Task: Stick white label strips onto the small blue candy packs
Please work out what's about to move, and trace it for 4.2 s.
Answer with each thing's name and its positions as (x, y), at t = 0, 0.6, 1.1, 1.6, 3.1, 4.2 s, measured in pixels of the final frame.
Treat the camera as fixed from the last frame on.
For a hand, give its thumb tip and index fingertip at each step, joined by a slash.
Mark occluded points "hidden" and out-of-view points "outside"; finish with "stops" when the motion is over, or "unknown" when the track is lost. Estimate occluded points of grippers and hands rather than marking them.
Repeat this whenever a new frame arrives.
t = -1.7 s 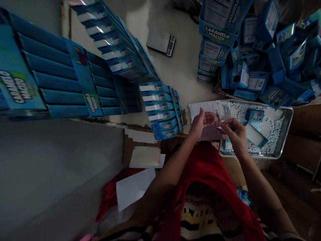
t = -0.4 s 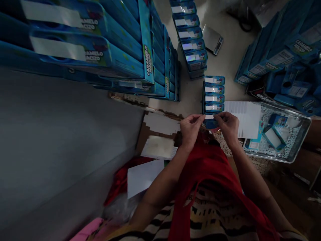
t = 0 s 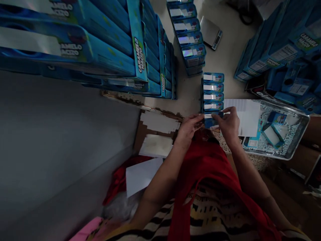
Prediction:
tray of six blue candy packs: (213, 99) (213, 99) (213, 99) (213, 99) (213, 102) outside
white label strip: hidden (223, 128) (210, 131) (209, 132) (209, 125) hidden
left hand: (205, 114)/(202, 116) (200, 121)/(197, 120) (204, 129)/(201, 133) (206, 133)/(202, 133) (206, 121)/(197, 122) unknown
right hand: (214, 113)/(221, 114) (226, 111)/(231, 114) (216, 130)/(225, 121) (213, 135)/(222, 126) (215, 121)/(223, 119) unknown

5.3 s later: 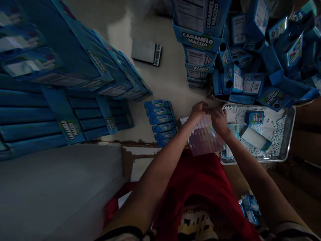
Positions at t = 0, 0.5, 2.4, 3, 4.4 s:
glossy sheet of white label strips: (206, 134) (206, 131) (193, 127) (193, 127) (196, 127)
white label strip: hidden hidden (166, 112) (153, 120) (152, 113)
left hand: (206, 114)/(209, 106) (206, 111)/(209, 104) (148, 101)/(152, 103) (143, 120)/(150, 120) unknown
right hand: (212, 116)/(207, 110) (216, 128)/(214, 127) (161, 100)/(172, 99) (146, 103)/(162, 105) (177, 118)/(178, 113)

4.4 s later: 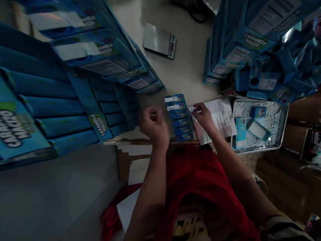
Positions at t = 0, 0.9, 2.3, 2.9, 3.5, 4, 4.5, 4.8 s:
glossy sheet of white label strips: (215, 120) (216, 127) (216, 120) (216, 120) (216, 120) (216, 120) (216, 120) (213, 121)
white label strip: hidden hidden (185, 129) (188, 122) (178, 131) (177, 123) stops
right hand: (196, 112)/(195, 107) (227, 112)/(222, 106) (182, 112)/(185, 115) (184, 109)/(193, 109) (179, 122)/(189, 118) (183, 120)/(189, 117) unknown

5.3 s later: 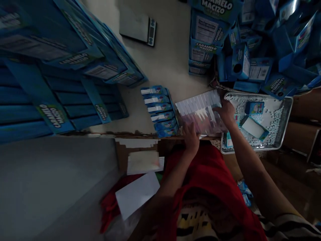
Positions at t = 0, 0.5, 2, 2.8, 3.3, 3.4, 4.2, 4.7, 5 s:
glossy sheet of white label strips: (202, 115) (219, 125) (219, 131) (220, 127) (223, 124) (222, 124) (220, 123) (219, 120) (218, 120)
left hand: (199, 133)/(193, 123) (202, 120)/(192, 113) (210, 122)/(208, 120) (204, 113)/(203, 114) (201, 109)/(200, 106) (199, 110)/(198, 106) (198, 114)/(198, 109) (194, 113)/(196, 108) (193, 112)/(196, 109)
right hand: (215, 109)/(220, 106) (238, 117)/(244, 112) (215, 121)/(213, 124) (234, 111)/(236, 113) (203, 115)/(199, 111) (201, 115)/(197, 112) (202, 120)/(197, 113) (200, 119)/(195, 112) (200, 121)/(193, 116)

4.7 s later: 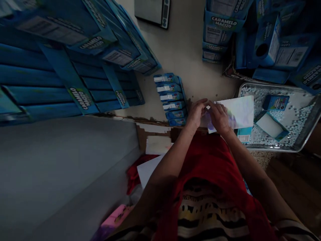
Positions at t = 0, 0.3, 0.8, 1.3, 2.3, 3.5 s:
white label strip: hidden hidden (208, 114) (197, 127) (171, 115) (165, 117)
left hand: (205, 104)/(208, 99) (204, 103)/(207, 100) (210, 97)/(211, 92) (190, 114)/(196, 119) (166, 112)/(164, 115) (159, 130)/(161, 130)
right hand: (211, 111)/(206, 103) (211, 113)/(204, 107) (209, 114)/(210, 117) (203, 129)/(207, 130) (178, 112)/(183, 114) (166, 130)/(181, 121)

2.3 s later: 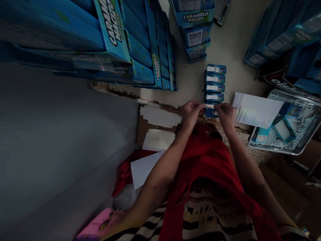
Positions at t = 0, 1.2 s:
left hand: (205, 103)/(200, 105) (207, 117)/(202, 119)
right hand: (215, 105)/(217, 108) (214, 118)/(222, 113)

